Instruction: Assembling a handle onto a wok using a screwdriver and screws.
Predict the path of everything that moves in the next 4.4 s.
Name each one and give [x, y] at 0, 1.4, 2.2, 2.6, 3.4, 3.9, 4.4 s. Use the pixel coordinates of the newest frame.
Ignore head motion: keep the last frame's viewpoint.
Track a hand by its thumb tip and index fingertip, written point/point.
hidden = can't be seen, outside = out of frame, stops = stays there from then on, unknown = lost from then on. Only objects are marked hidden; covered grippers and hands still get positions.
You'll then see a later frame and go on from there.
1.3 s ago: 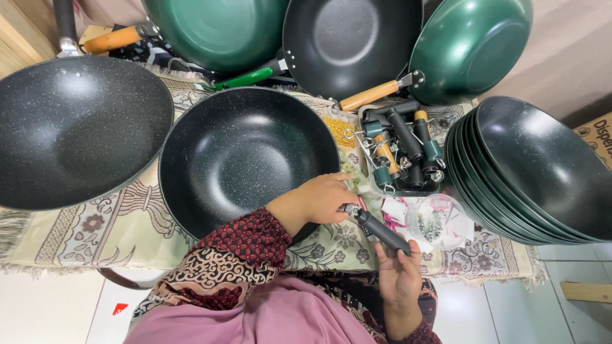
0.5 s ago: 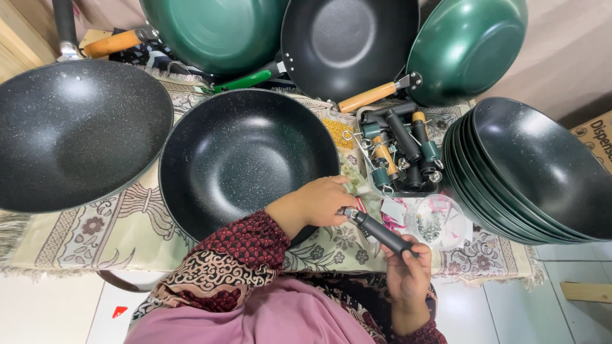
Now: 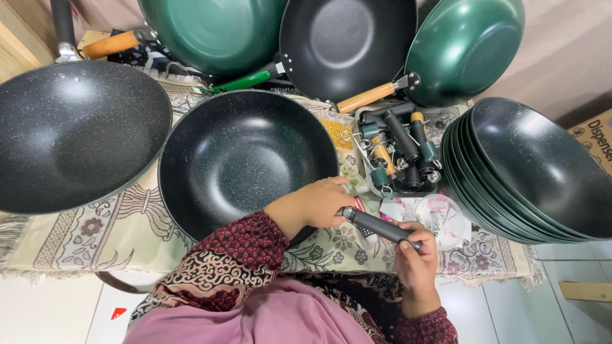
black speckled wok: [247, 168] [250, 168] [253, 149] [250, 149] [247, 145] stops
black handle grip: [382, 228] [375, 231] [373, 217] [375, 210] [375, 201] stops
green end cap with eye bolt: hidden hidden hidden hidden hidden [435, 188] [471, 271]
left hand: [343, 218]/[345, 214] [334, 233]/[352, 205] [347, 211]/[363, 193] [385, 220]/[387, 214] [386, 208]/[391, 198] [388, 214]/[394, 195] [386, 217]/[392, 199]
right hand: [404, 244]/[410, 241] [388, 244]/[402, 234] [381, 229]/[396, 220] [384, 223]/[400, 210] [375, 183]/[380, 165] [427, 196]/[444, 177] [462, 283]/[476, 262]

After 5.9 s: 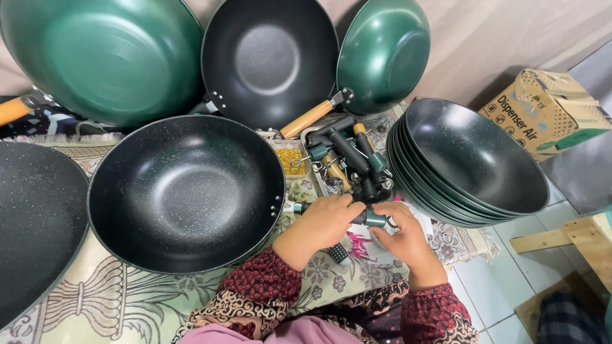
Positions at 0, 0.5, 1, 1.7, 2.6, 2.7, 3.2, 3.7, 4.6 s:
right hand: [368, 227]/[373, 212] [370, 221]/[374, 200] [378, 205]/[375, 196] [384, 221]/[384, 214] [379, 220]/[378, 210] [380, 219]/[379, 210] [383, 225]/[388, 215] [385, 221]/[386, 213] [370, 222]/[373, 205]

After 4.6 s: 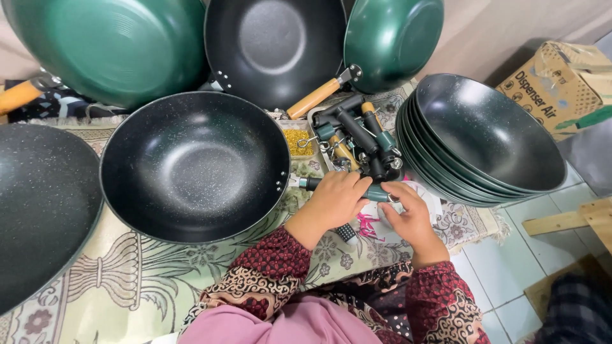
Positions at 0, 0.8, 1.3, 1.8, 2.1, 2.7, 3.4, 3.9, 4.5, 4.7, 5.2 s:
black speckled wok: [195, 167] [202, 169] [208, 179] [204, 179] [202, 177] [196, 176] [197, 174] stops
green end cap with eye bolt: [378, 194] [376, 189] [380, 182] [377, 180] [378, 180] [378, 184] [378, 185] [379, 186] [377, 190] stops
left hand: [366, 200]/[369, 179] [309, 202]/[304, 178] [315, 199]/[306, 174] [339, 194]/[343, 165] [370, 198]/[380, 170] [370, 192]/[374, 173] [369, 194]/[373, 174] [369, 194]/[374, 175] [370, 198]/[376, 179] stops
right hand: [378, 203]/[382, 185] [384, 185]/[383, 178] [378, 187]/[385, 169] [381, 190]/[385, 172] [381, 188]/[387, 171] [395, 185]/[394, 181] [391, 193]/[392, 186] [393, 196]/[391, 187] [397, 186]/[391, 182] [391, 205]/[394, 194] [393, 192]/[392, 186]

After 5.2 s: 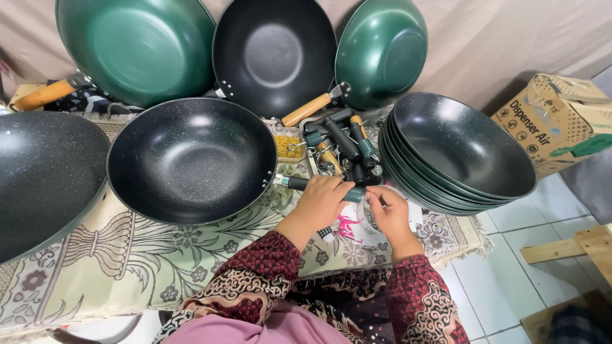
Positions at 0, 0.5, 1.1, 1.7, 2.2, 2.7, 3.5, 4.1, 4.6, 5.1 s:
left hand: [346, 202]/[351, 185] [340, 203]/[344, 184] [318, 199]/[310, 176] [318, 197]/[309, 176] [347, 212]/[348, 182] [350, 203]/[348, 183] [351, 199]/[348, 180] [351, 200]/[348, 180] [353, 196]/[349, 178] [299, 202]/[293, 173]
right hand: [367, 194]/[366, 188] [352, 205]/[352, 191] [358, 195]/[352, 186] [355, 207]/[357, 188] [358, 189]/[360, 208] [373, 192]/[369, 189] [364, 200]/[364, 191] [370, 191]/[368, 187] [361, 197]/[362, 189] [369, 193]/[367, 187]

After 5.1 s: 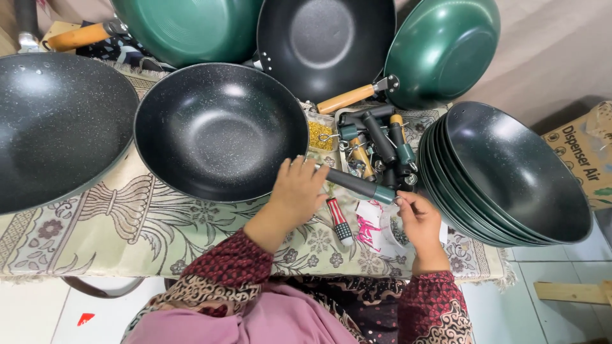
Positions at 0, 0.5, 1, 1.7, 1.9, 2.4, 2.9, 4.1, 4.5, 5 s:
black speckled wok: [221, 132] [222, 150] [217, 155] stops
left hand: [326, 196]/[326, 166] [307, 214]/[311, 186] [379, 206]/[392, 183] [389, 200]/[387, 181] [389, 201]/[387, 182] [388, 203]/[387, 184] [389, 202]/[387, 183] [388, 203]/[384, 184] [387, 203]/[382, 185] [373, 210]/[386, 190]
right hand: [400, 200]/[400, 194] [408, 193]/[407, 188] [406, 204]/[409, 188] [407, 190]/[406, 195] [409, 191]/[411, 186] [410, 187]/[411, 185] [404, 206]/[407, 195] [405, 203]/[405, 197] [405, 202]/[404, 198] [402, 209]/[402, 202]

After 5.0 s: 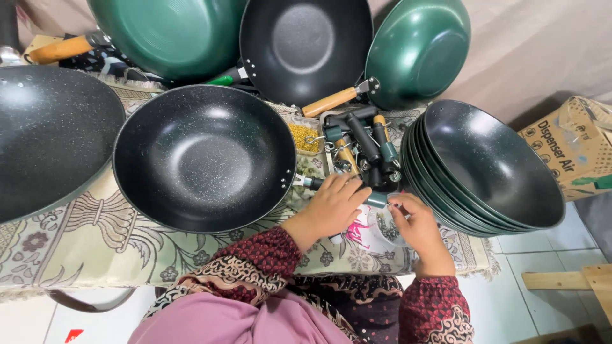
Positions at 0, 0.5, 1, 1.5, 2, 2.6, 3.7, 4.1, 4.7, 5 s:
small gold pin: hidden hidden hidden hidden [312, 126] [321, 121] [358, 216] [364, 225] [366, 243] [361, 254]
left hand: [361, 210]/[372, 189] [341, 212]/[349, 202] [338, 209]/[347, 201] [338, 209]/[344, 203] [338, 209]/[346, 202] [338, 211]/[347, 202] [338, 227]/[352, 213] [343, 236]/[354, 225] [357, 250]/[364, 243] [355, 255]/[368, 247]
right hand: [388, 206]/[388, 200] [345, 181]/[343, 176] [311, 145]/[310, 150] [304, 146]/[303, 149] [314, 126]/[311, 130] [326, 116]/[323, 120] [374, 204]/[371, 203] [383, 215]/[379, 212] [378, 246]/[371, 246] [363, 255]/[357, 252]

